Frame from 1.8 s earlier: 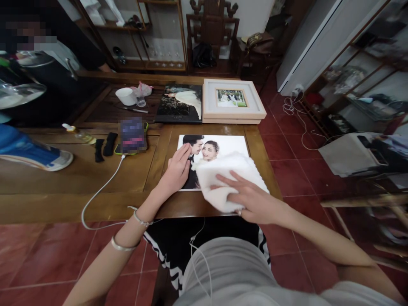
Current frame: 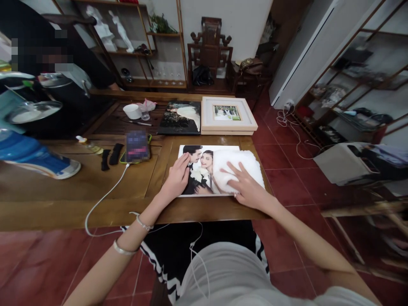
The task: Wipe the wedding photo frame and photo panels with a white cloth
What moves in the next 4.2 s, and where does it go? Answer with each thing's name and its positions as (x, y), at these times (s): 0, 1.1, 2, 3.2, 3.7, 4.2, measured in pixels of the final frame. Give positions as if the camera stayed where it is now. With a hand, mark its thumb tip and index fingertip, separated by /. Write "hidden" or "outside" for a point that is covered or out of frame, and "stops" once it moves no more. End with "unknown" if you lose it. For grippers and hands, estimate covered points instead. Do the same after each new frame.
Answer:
white cloth: (237, 171) (219, 182) (204, 159) (200, 142) (217, 153) (235, 165)
white wedding portrait photo panel: (211, 170) (211, 170) (211, 161) stops
left hand: (189, 168)/(193, 157) (189, 168)/(193, 157) (181, 153)/(186, 144) (198, 166)/(199, 154) (197, 165)/(196, 151) (195, 164)/(194, 151)
right hand: (238, 191)/(226, 189) (222, 206)/(207, 204) (202, 178)/(191, 176) (193, 147)/(190, 147) unknown

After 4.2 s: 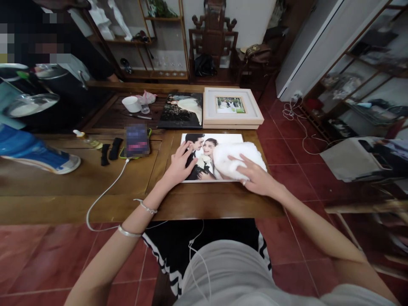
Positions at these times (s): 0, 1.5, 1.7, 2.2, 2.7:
white cloth: (238, 161) hidden (231, 152) (227, 163) (220, 143)

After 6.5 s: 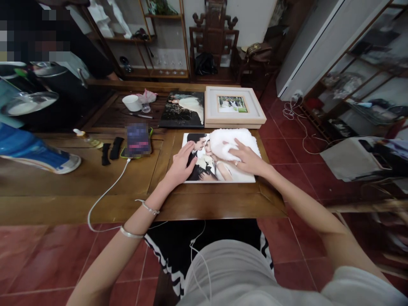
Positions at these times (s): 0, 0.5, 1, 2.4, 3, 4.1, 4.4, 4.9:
white cloth: (233, 145) (233, 166) (234, 143) (225, 179) (220, 138) (227, 141) (213, 159) (233, 161)
right hand: (233, 160)/(226, 161) (234, 181)/(226, 181) (229, 146)/(225, 146) (229, 202)/(216, 200) (210, 144)/(205, 145) (215, 149)/(212, 152) (213, 178)/(204, 181) (235, 174)/(226, 174)

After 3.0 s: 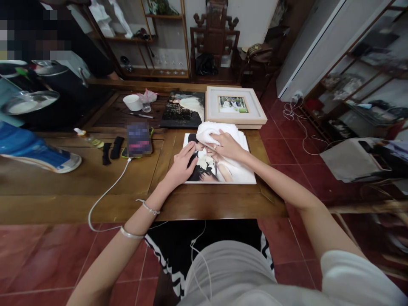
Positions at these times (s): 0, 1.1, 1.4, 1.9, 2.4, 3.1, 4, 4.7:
white cloth: (221, 139) (228, 141) (214, 159) (234, 161) (204, 138) (243, 148) hidden (236, 157)
right hand: (211, 144)/(206, 145) (216, 149)/(213, 152) (214, 178)/(205, 181) (236, 174)/(227, 174) (190, 135)/(194, 140) (239, 152)/(240, 156) unknown

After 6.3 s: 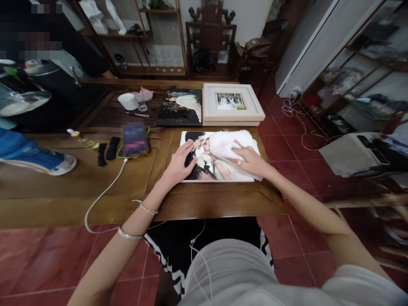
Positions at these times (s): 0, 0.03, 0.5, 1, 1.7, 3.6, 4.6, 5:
white cloth: (233, 148) (233, 150) (231, 168) (221, 137) (230, 157) (206, 136) (246, 175) (238, 139)
right hand: (230, 159)/(230, 163) (232, 164)/(231, 168) (232, 184)/(226, 185) (211, 147)/(208, 150) (227, 169)/(223, 170) (200, 132)/(203, 138) (245, 185)/(252, 189) (229, 147)/(226, 145)

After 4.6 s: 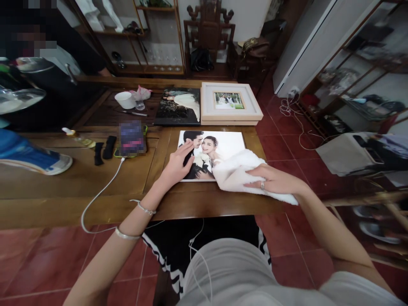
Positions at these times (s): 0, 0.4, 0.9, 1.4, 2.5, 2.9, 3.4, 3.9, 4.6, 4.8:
white cloth: (244, 174) (236, 138) (237, 172) (233, 140) (234, 149) (234, 170) (226, 137) (227, 170) (223, 163) (225, 175)
right hand: (243, 184)/(249, 188) (228, 146)/(224, 144) (244, 195)/(228, 196) (236, 155)/(220, 154) (240, 168)/(221, 166) (245, 191)/(223, 192) (230, 153)/(213, 151) (233, 190)/(211, 190) (226, 184)/(206, 184) (237, 199)/(213, 201)

